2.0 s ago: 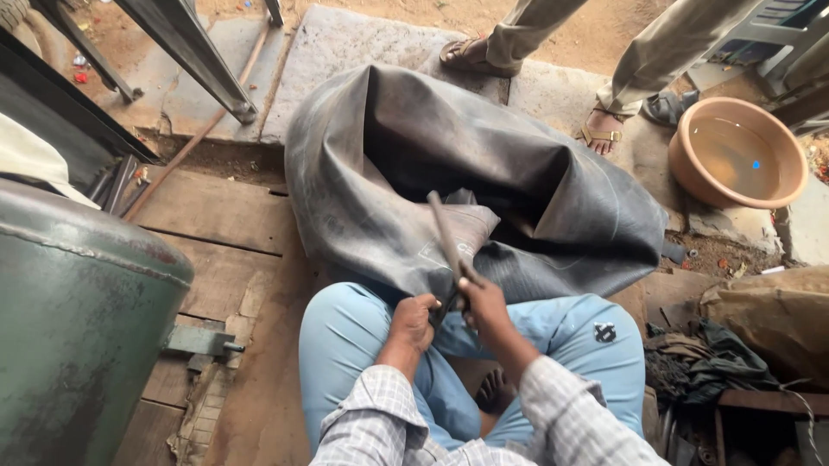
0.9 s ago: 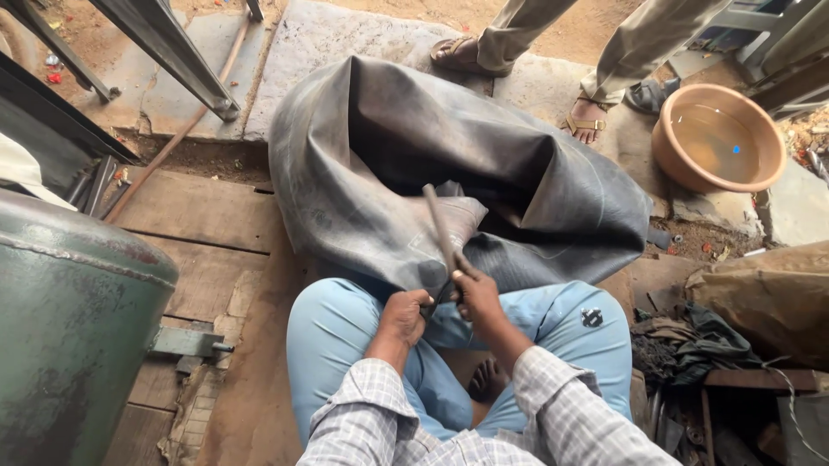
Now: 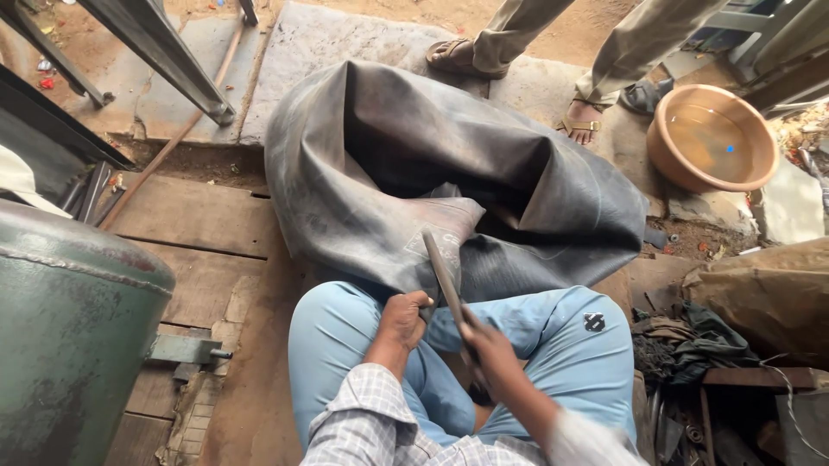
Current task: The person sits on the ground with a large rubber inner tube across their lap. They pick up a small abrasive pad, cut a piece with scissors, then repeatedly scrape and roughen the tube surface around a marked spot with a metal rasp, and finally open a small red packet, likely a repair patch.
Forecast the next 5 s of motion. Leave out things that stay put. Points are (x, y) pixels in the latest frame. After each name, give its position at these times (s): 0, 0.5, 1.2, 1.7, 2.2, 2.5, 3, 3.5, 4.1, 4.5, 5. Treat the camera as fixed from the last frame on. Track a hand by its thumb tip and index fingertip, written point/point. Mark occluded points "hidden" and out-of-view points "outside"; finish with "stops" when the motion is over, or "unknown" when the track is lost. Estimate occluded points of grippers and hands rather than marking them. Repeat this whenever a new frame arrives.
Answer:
long metal rasp: (449, 291) (457, 309) (441, 252) (439, 263) (440, 269) (461, 311) (452, 292) (445, 275) (452, 296) (430, 247) (421, 252)
right hand: (465, 326)/(460, 320) (471, 347)/(465, 326) (453, 282)/(448, 270) (450, 289)/(449, 272) (452, 297)/(450, 278) (483, 349)/(477, 327) (476, 330)/(473, 307) (463, 310)/(461, 293) (477, 331)/(473, 310) (443, 283)/(440, 264) (436, 287)/(433, 267)

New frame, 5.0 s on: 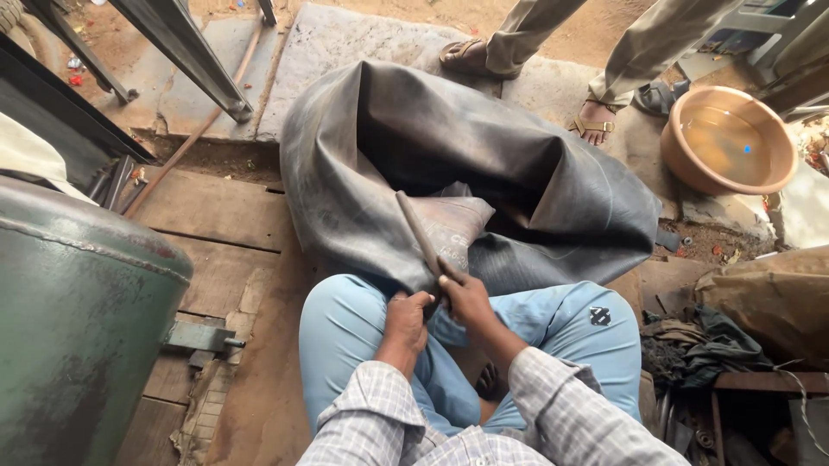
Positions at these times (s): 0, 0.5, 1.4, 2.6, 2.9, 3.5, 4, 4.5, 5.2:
long metal rasp: (429, 249) (427, 259) (458, 317) (433, 277) (455, 290) (462, 308) (465, 291) (463, 280) (464, 300)
right hand: (443, 283)/(441, 263) (441, 288)/(438, 267) (475, 347)/(470, 325) (449, 309)/(446, 295) (478, 325)/(474, 305) (480, 335)/(473, 315) (482, 318)/(478, 303) (483, 314)/(479, 297) (481, 334)/(475, 315)

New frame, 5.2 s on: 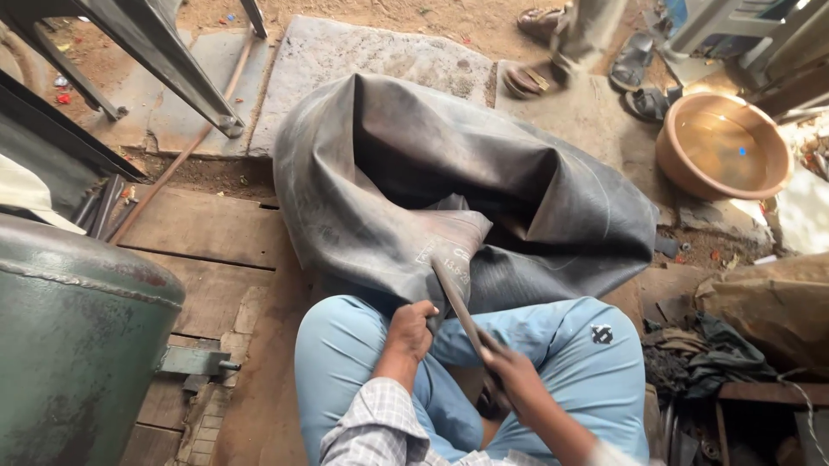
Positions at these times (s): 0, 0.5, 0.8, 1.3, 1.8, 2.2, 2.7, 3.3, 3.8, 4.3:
large black rubber inner tube: (453, 167) (456, 167) (456, 168) (461, 170) (461, 175) (464, 178) (465, 182) (466, 179) (465, 187) (423, 168)
long metal rasp: (465, 318) (468, 323) (451, 255) (465, 245) (477, 340) (589, 283) (487, 327) (481, 329) (476, 330) (475, 321)
left hand: (435, 309)/(434, 309) (433, 307)/(434, 303) (430, 306)/(435, 299) (432, 308)/(436, 301) (405, 265)/(430, 259) (412, 275)/(432, 272) (407, 284)/(427, 282) (397, 282)/(418, 285) (392, 286)/(398, 278) (368, 275)/(383, 270)
right hand: (482, 352)/(476, 333) (494, 363)/(487, 341) (463, 282)/(461, 262) (470, 274)/(469, 261) (487, 355)/(487, 373) (506, 342)/(502, 364) (479, 333)/(471, 339) unknown

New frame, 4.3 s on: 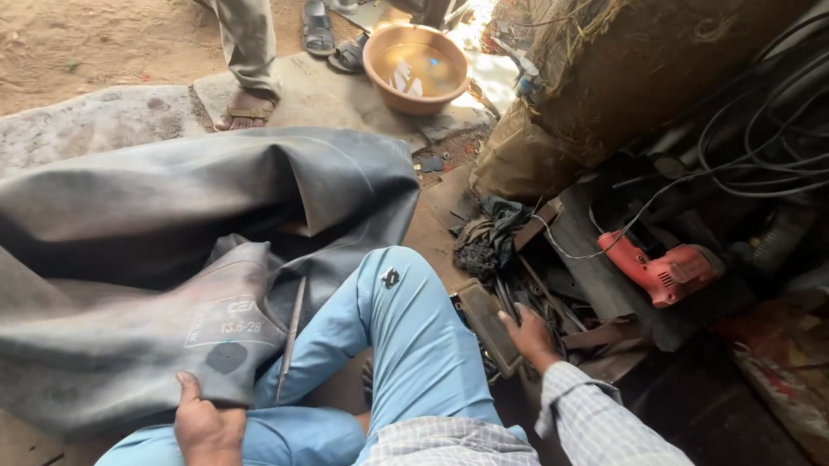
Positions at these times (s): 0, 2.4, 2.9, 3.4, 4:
large black rubber inner tube: (175, 233) (218, 233) stops
small red glue tube packet: hidden hidden (334, 281) (330, 308) (291, 304)
left hand: (181, 373)/(203, 353) (234, 353)/(214, 348) unknown

